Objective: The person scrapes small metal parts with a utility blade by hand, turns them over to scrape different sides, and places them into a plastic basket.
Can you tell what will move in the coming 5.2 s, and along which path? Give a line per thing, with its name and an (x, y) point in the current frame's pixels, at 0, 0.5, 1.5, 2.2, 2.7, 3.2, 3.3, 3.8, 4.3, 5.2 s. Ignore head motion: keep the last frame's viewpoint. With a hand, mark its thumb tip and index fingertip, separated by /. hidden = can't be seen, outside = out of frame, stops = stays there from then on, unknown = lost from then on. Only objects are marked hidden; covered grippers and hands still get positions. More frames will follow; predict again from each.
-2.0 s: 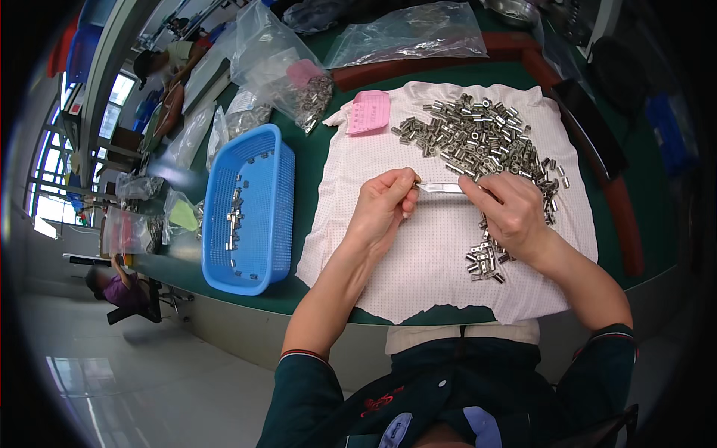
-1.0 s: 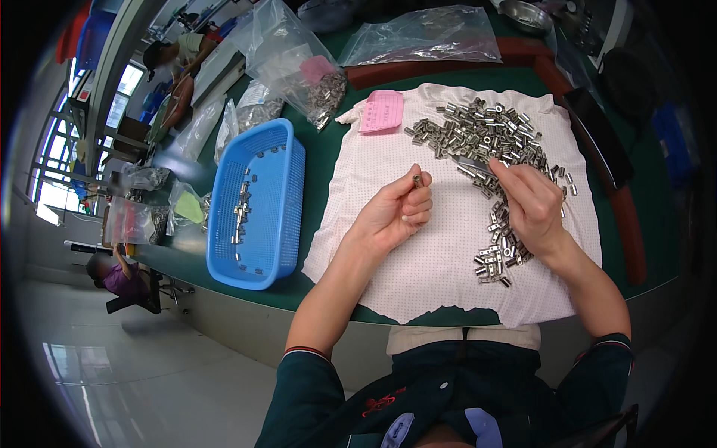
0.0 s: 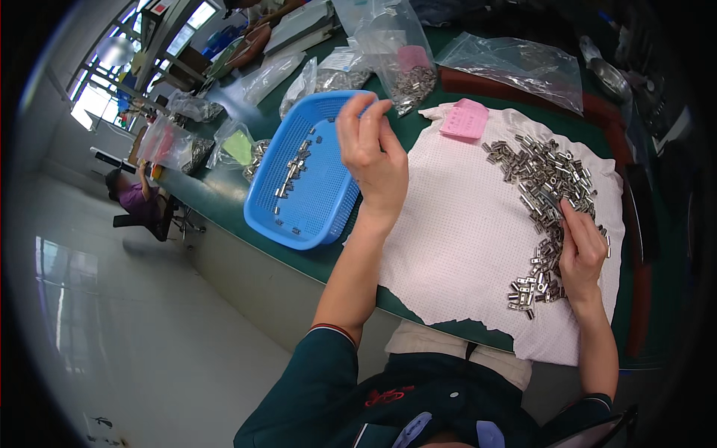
steel utility blade: (553, 202) (570, 189) (578, 191) (580, 187) (555, 202) (558, 206) (559, 208) (529, 217) (522, 216) (514, 221)
small metal sleeve: hidden hidden hidden hidden (469, 162) (470, 174) (470, 176) (470, 188) (477, 196) (481, 205)
left hand: (381, 117)/(382, 102) (478, 177)/(475, 173) (521, 221)/(531, 215) (526, 221)/(536, 216) (469, 165)/(469, 160) (446, 176)/(443, 170) (447, 175)/(443, 170) (463, 185)/(472, 182) (472, 196)/(478, 189) (477, 210)/(481, 197)
right hand: (570, 224)/(565, 198) (578, 210)/(581, 184) (593, 207)/(594, 189) (594, 203)/(595, 184) (566, 221)/(571, 196) (566, 224)/(572, 197) (566, 224)/(572, 197) (547, 235)/(550, 213) (542, 235)/(543, 219) (538, 239)/(535, 222)

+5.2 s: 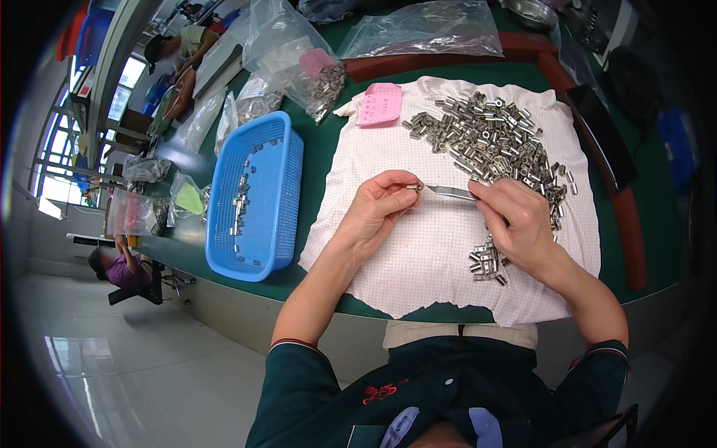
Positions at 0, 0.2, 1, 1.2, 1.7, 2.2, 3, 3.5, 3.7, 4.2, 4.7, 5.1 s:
left hand: (413, 193)/(415, 179) (409, 187)/(415, 176) (416, 194)/(417, 181) (418, 197)/(418, 181) (417, 196)/(418, 183) (414, 193)/(419, 183) (415, 194)/(418, 182) (414, 193)/(420, 186) (412, 192)/(421, 187) (409, 184)/(422, 187) (412, 186)/(419, 182) (411, 183)/(424, 192)

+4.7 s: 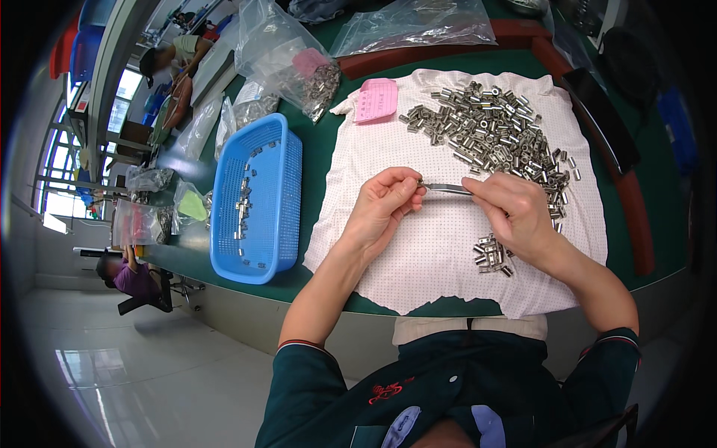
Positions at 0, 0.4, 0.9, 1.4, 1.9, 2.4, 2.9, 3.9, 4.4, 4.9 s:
steel utility blade: (448, 188) (446, 188) (460, 176) (456, 182) (460, 178) (450, 187) stops
left hand: (411, 180)/(418, 176) (410, 177)/(424, 186) (397, 169)/(410, 174) (407, 178)/(418, 171) (412, 182)/(420, 173) (413, 182)/(422, 174) (409, 177)/(424, 183) (409, 170)/(423, 186) (409, 171)/(415, 200) (404, 168)/(407, 205)
right hand: (480, 198)/(469, 185) (488, 193)/(469, 177) (490, 185)/(479, 171) (490, 191)/(477, 176) (486, 189)/(479, 178) (484, 195)/(474, 183) (494, 195)/(473, 178) (486, 198)/(469, 185) (490, 197)/(468, 180) (484, 197)/(472, 182)

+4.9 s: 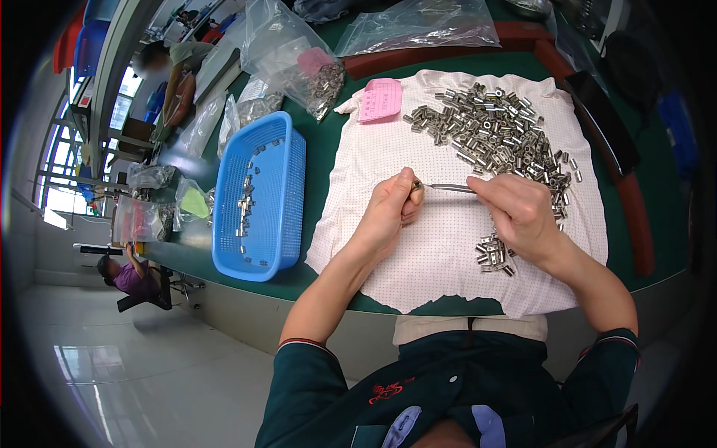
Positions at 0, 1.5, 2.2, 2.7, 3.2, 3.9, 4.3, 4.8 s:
left hand: (409, 166)/(411, 204) (423, 189)/(418, 171) (417, 188)/(420, 176) (416, 186)/(420, 173) (419, 188)/(420, 175) (414, 178)/(420, 171) (419, 182)/(420, 170) (419, 185)/(423, 176)

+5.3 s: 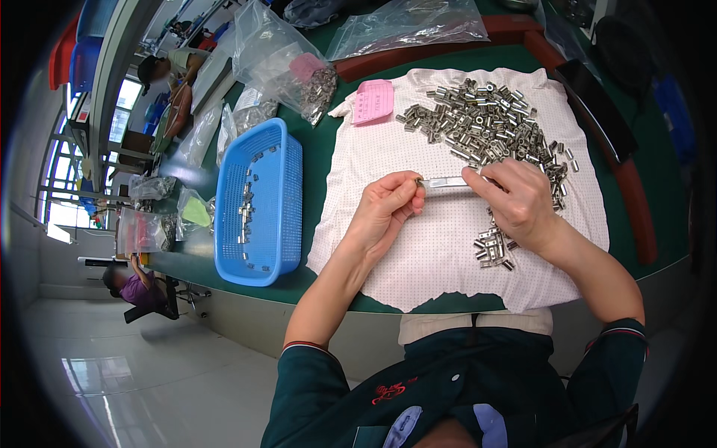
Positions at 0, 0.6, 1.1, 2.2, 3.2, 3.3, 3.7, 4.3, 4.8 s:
steel utility blade: (448, 181) (451, 174) (447, 183) (450, 180) (472, 144) (475, 137) (478, 137) (477, 154) (462, 173)
small metal sleeve: (419, 181) (418, 178) (418, 180) (416, 180) (419, 186) (430, 208) (418, 195) (401, 177) (413, 176)
left hand: (411, 181)/(419, 177) (410, 177)/(422, 178) (411, 179)/(415, 173) (406, 172)/(418, 179) (421, 191)/(416, 178) (433, 213)/(426, 198) (450, 236)/(445, 227) (390, 169)/(404, 170) (404, 173)/(419, 171)
right hand: (497, 190)/(470, 171) (488, 185)/(473, 169) (483, 190)/(469, 177) (484, 188)/(471, 172) (501, 158)/(491, 144) (505, 153)/(496, 138) (508, 151)/(497, 134) (503, 164)/(492, 149) (489, 180)/(479, 168)

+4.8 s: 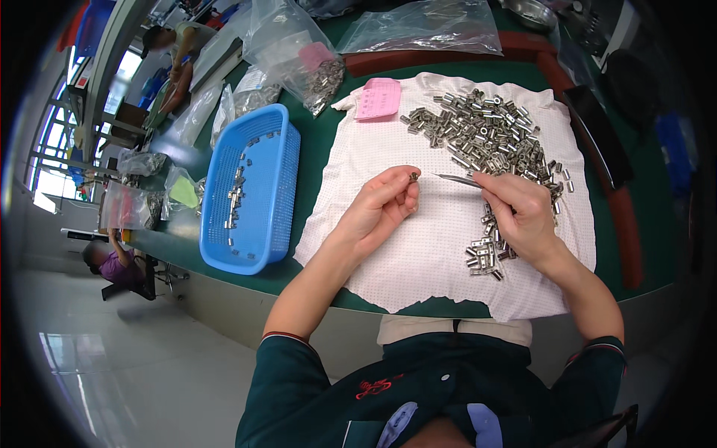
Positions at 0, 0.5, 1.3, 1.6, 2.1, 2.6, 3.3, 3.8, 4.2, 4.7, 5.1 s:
steel utility blade: (462, 180) (453, 188) (447, 189) (455, 177) (460, 172) (466, 169) (464, 171) (459, 176) (455, 180) (450, 186) (448, 189)
left hand: (404, 174)/(418, 173) (414, 182)/(424, 176) (411, 176)/(423, 191) (404, 168)/(418, 198) (407, 175)/(420, 183) (401, 172)/(416, 171) (394, 168)/(401, 174) (396, 169)/(407, 171) (394, 168)/(407, 171) (401, 172)/(415, 174) (410, 182)/(414, 175)

